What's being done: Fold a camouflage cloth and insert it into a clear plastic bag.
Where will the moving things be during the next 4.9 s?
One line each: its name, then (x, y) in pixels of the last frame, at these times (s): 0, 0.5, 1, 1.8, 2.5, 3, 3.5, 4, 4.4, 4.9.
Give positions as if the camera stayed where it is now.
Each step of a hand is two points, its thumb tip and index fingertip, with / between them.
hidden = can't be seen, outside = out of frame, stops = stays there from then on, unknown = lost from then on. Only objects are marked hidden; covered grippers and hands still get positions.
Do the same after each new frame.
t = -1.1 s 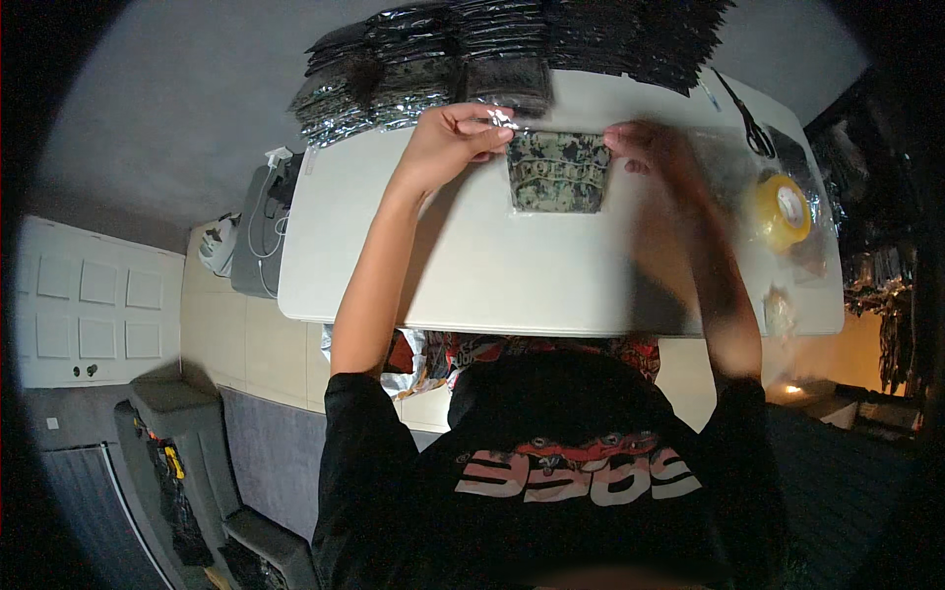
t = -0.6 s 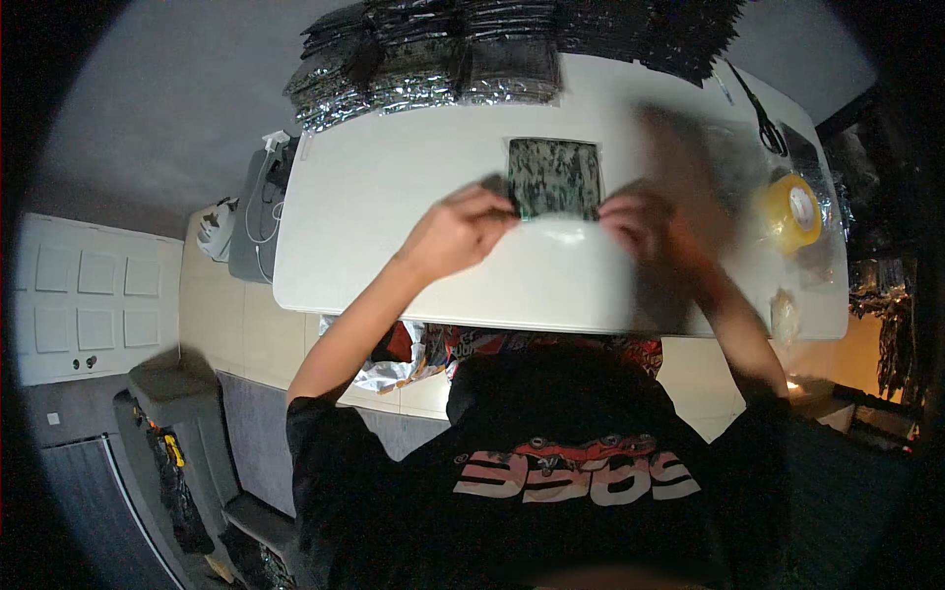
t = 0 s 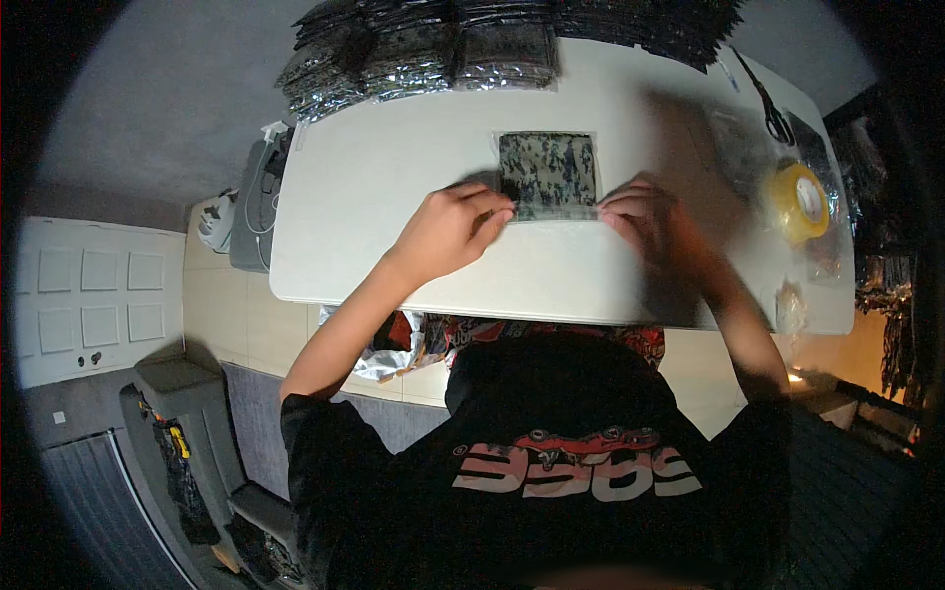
camouflage cloth in clear plastic bag: (548, 176) (548, 174) (542, 176) (544, 178) (549, 163) (535, 179) (547, 183) (545, 182) (561, 185) (582, 143)
left hand: (509, 218)/(504, 212) (503, 206)/(498, 193) (493, 195)/(474, 186) (501, 189)/(488, 193) (547, 129)/(540, 128) (517, 120)/(517, 120) (508, 113)/(508, 114) stops
right hand: (609, 220)/(609, 217) (605, 208)/(610, 211) (613, 196)/(640, 210) (611, 198)/(618, 194) (620, 164)/(601, 134) (557, 181)/(540, 143) (516, 201)/(502, 147) (514, 203)/(504, 145) (553, 166)/(559, 130) (577, 128)/(567, 75)

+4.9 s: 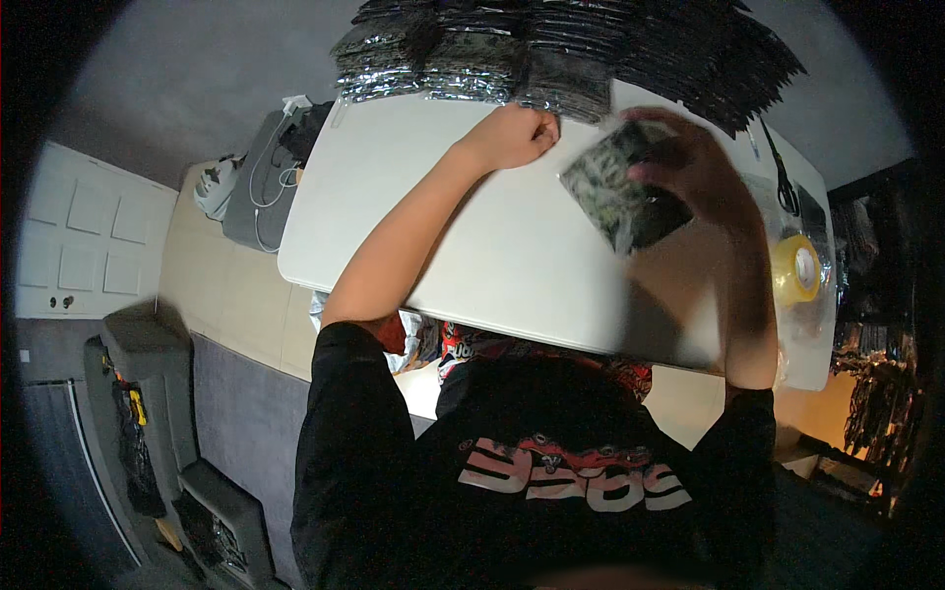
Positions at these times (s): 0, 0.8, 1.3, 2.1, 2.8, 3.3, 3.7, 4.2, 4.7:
camouflage cloth in clear plastic bag: (626, 187) (607, 223) (604, 224) (607, 132) (492, 48) (471, 51) (466, 63) (473, 67) (477, 64)
left hand: (553, 138)/(553, 141) (556, 137)/(552, 137) (575, 155)/(564, 155) (575, 102)/(579, 86) (585, 169)/(568, 175) (581, 172)/(565, 172) (576, 172)/(585, 153) (575, 175)/(582, 152) (524, 134)/(520, 116)
right hand: (629, 173)/(628, 122) (574, 211)/(588, 166) (573, 208)/(589, 162) (647, 168)/(637, 148) (510, 60)/(545, 60) (472, 24)/(486, 1) (439, 62)/(446, 34) (442, 64)/(447, 42) (443, 56)/(451, 34)

